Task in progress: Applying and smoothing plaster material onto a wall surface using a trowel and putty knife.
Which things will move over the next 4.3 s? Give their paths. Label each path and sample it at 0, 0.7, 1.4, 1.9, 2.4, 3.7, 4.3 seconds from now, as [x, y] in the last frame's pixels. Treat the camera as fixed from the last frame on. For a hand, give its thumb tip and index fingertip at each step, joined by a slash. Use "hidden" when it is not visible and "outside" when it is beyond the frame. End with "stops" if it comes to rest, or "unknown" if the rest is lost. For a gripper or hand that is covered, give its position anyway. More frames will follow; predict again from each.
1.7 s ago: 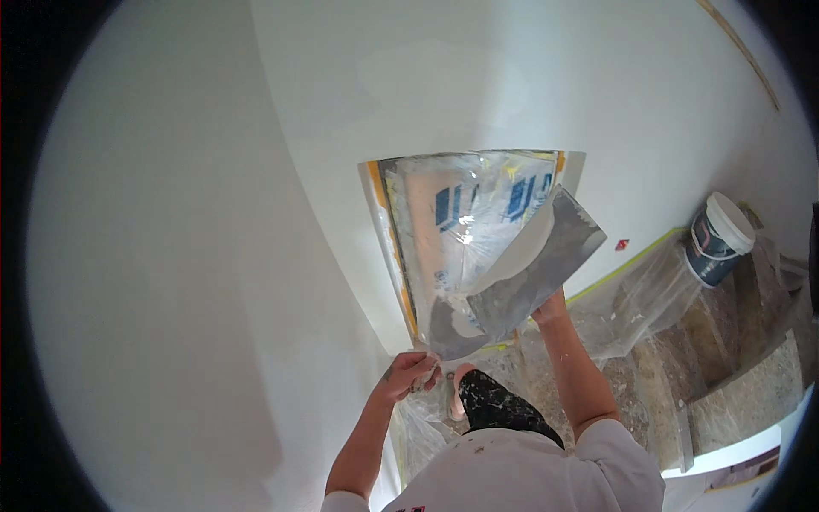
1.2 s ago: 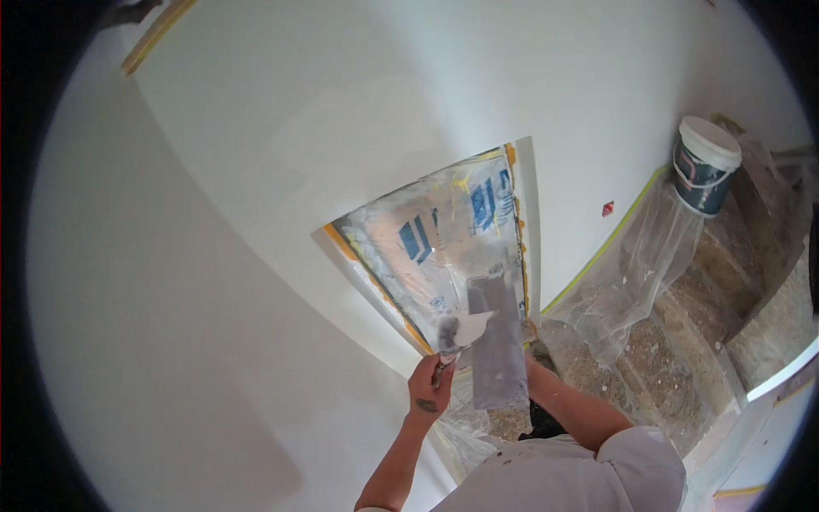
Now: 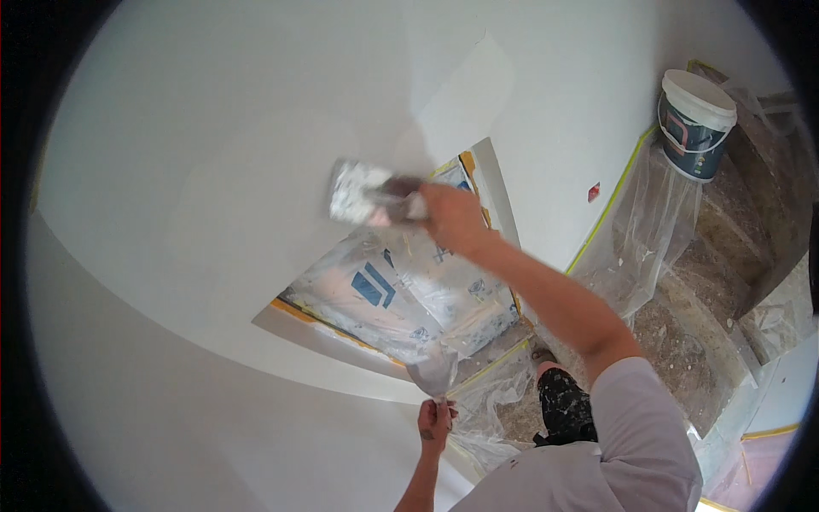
rectangular steel plastering trowel: [375, 196] [507, 369] [452, 139] [330, 199] [403, 295] [360, 181] [270, 267]
wide putty knife: [435, 381] [443, 371] [440, 392] [424, 420] [393, 405] [425, 453] [418, 459]
left hand: [443, 404]/[444, 403] [435, 401]/[446, 403] [439, 416]/[432, 409] [432, 440]/[427, 437] [390, 428]/[403, 426] [443, 463]/[434, 461] [437, 473]/[432, 474]
right hand: [415, 210]/[427, 194] [494, 362]/[488, 354] [472, 155]/[477, 148] [368, 229]/[381, 208] [402, 305]/[402, 293] [376, 197]/[387, 179] [296, 286]/[297, 269]

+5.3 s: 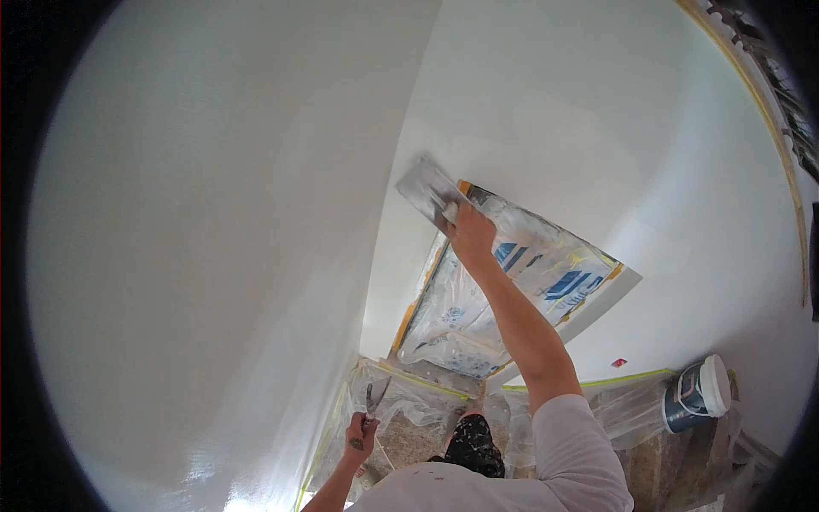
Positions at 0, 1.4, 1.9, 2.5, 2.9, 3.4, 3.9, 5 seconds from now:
rectangular steel plastering trowel: [434, 196] [500, 217] [509, 219] [560, 259] [510, 325] [473, 347] [437, 334] [571, 190]
wide putty knife: [374, 399] [361, 409] [364, 412] [370, 411] [413, 389] [395, 336] [356, 363] [367, 406]
left hand: [374, 421]/[367, 419] [351, 425]/[361, 430] [354, 429]/[363, 433] [358, 426]/[366, 431] [393, 405]/[396, 410] [380, 361]/[386, 366] [356, 375]/[355, 364] [359, 429]/[360, 427]
right hand: [450, 219]/[464, 208] [475, 231]/[493, 212] [483, 236]/[502, 216] [538, 285]/[551, 271] [514, 324]/[514, 322] [483, 358]/[478, 365] [423, 360]/[430, 330] [552, 187]/[538, 188]

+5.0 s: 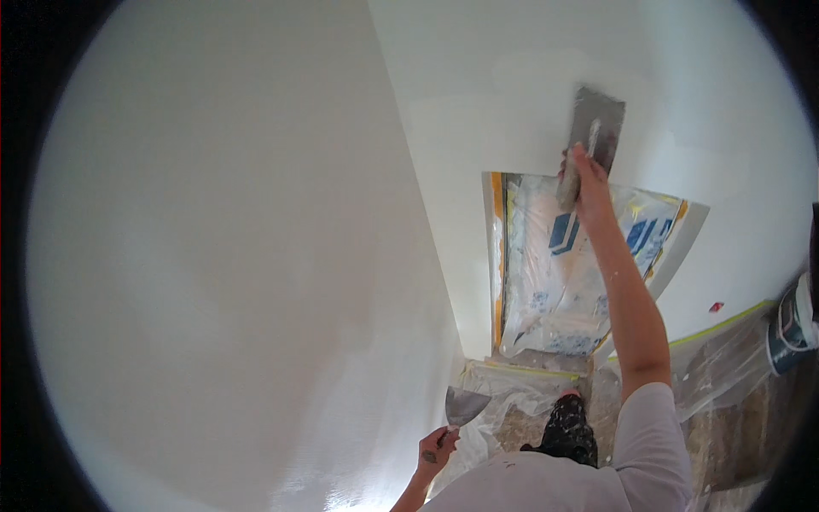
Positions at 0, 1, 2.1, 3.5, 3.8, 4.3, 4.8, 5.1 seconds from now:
rectangular steel plastering trowel: [594, 141] [516, 111] [669, 289] [555, 165] [499, 215] [523, 322] [518, 335] [491, 204]
wide putty knife: [462, 410] [484, 400] [543, 379] [484, 375] [466, 383] [467, 342] [450, 361] [445, 384]
left hand: [455, 432]/[457, 431] [476, 422]/[476, 428] [522, 395]/[527, 402] [472, 393]/[486, 396] [452, 400]/[465, 402] [454, 371]/[463, 377] [447, 366]/[443, 354] [437, 406]/[432, 399]
right hand: [571, 146]/[560, 151] [504, 119]/[498, 125] [672, 292]/[673, 286] [557, 194]/[574, 188] [515, 223]/[524, 219] [542, 342]/[544, 342] [517, 366]/[510, 333] [470, 264]/[477, 232]

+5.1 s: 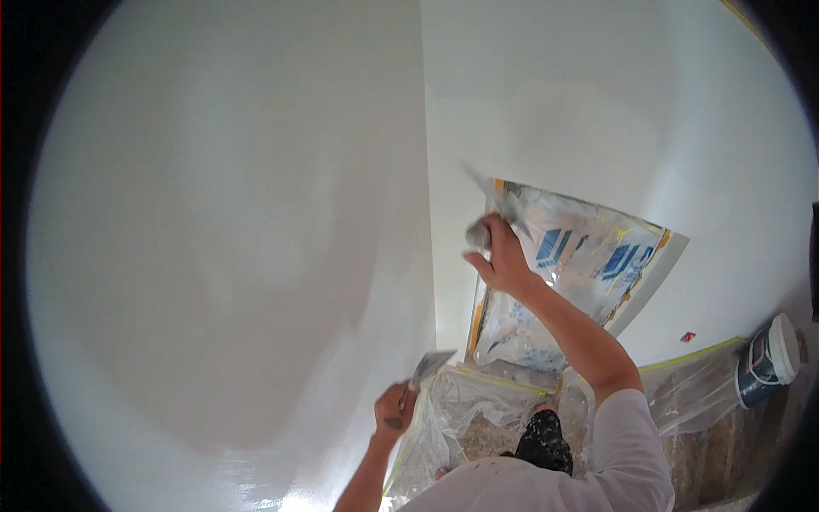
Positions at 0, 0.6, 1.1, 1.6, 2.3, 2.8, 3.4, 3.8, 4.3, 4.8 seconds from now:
rectangular steel plastering trowel: [495, 205] [449, 88] [487, 91] [502, 110] [449, 109] [450, 242] [544, 298] [500, 357] [494, 221] [481, 123]
wide putty knife: [426, 370] [412, 433] [424, 417] [432, 412] [422, 430] [419, 439] [478, 381] [443, 370] [438, 421] [426, 427]
left hand: [415, 391]/[412, 384] [406, 453]/[406, 455] [419, 438]/[420, 439] [423, 434]/[424, 438] [414, 450]/[417, 453] [410, 458]/[416, 463] [457, 402]/[466, 411] [431, 396]/[442, 400] [426, 438]/[437, 441] [421, 443]/[432, 443]
right hand: [469, 254]/[479, 228] [424, 96]/[434, 103] [465, 94]/[470, 110] [488, 115]/[490, 126] [443, 89]/[441, 111] [441, 244]/[442, 249] [546, 299]/[538, 284] [513, 366]/[512, 359] [483, 233]/[474, 246] [462, 123]/[456, 132]

